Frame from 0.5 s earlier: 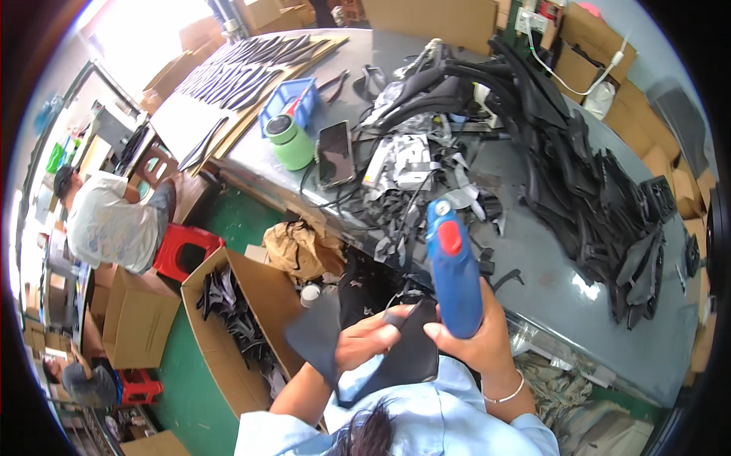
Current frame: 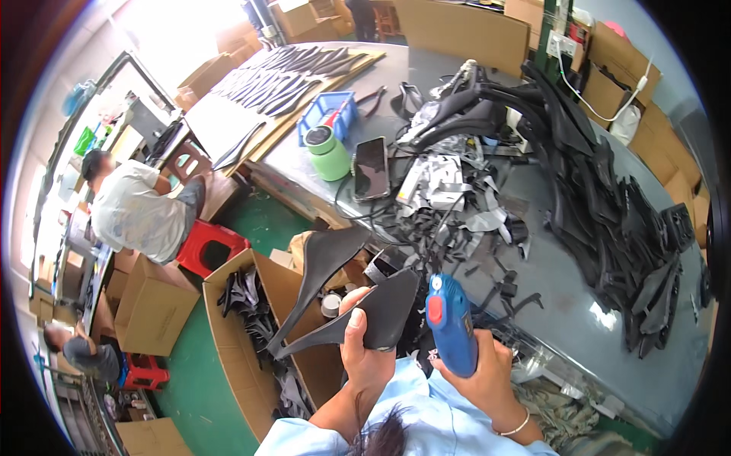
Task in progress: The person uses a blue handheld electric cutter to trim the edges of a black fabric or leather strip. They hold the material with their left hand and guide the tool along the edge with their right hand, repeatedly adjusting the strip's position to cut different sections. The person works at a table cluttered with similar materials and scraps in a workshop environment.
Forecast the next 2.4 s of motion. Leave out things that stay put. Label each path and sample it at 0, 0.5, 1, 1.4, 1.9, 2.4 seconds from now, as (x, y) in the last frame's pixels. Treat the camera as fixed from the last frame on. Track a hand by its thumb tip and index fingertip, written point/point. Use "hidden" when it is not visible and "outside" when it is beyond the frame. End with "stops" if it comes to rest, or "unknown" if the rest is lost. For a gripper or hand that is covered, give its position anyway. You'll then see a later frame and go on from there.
blue handheld electric cutter: (451, 325) (437, 337) (436, 344) (430, 349) (445, 341) (443, 338)
black forked leather piece: (337, 321) (323, 338) (299, 301) (300, 304) (269, 329) hidden
left hand: (352, 315)/(364, 290) (349, 331)/(354, 303) (326, 307)/(345, 284) (353, 319)/(364, 294) (265, 338)/(269, 335) (311, 359)/(314, 358)
right hand: (436, 362)/(465, 336) (434, 375)/(457, 347) (445, 378)/(460, 350) (440, 379)/(454, 355) (443, 379)/(460, 353) (441, 376)/(461, 352)

